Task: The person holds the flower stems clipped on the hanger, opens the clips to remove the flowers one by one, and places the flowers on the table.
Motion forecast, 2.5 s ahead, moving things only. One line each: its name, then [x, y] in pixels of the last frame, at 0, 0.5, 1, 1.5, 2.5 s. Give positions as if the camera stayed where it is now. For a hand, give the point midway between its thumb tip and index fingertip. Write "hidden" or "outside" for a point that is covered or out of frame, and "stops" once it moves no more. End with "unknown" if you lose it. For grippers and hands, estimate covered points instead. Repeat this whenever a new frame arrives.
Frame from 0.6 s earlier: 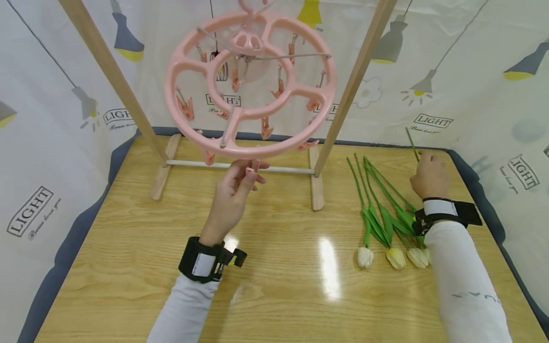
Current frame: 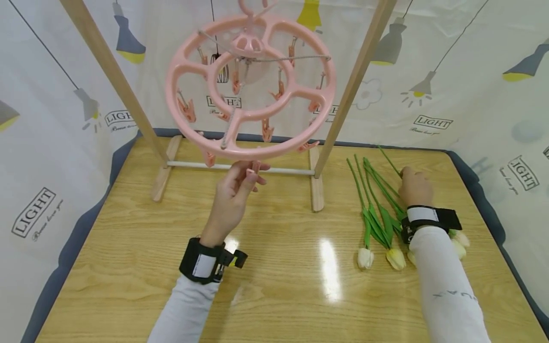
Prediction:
pale tulip with green stem: [401, 176] [397, 189] [396, 193] [394, 191] hidden
left hand: [262, 166] [262, 166] [260, 166] [258, 161] [262, 181]
right hand: [399, 180] [394, 187] [392, 190] [388, 188] [384, 153]

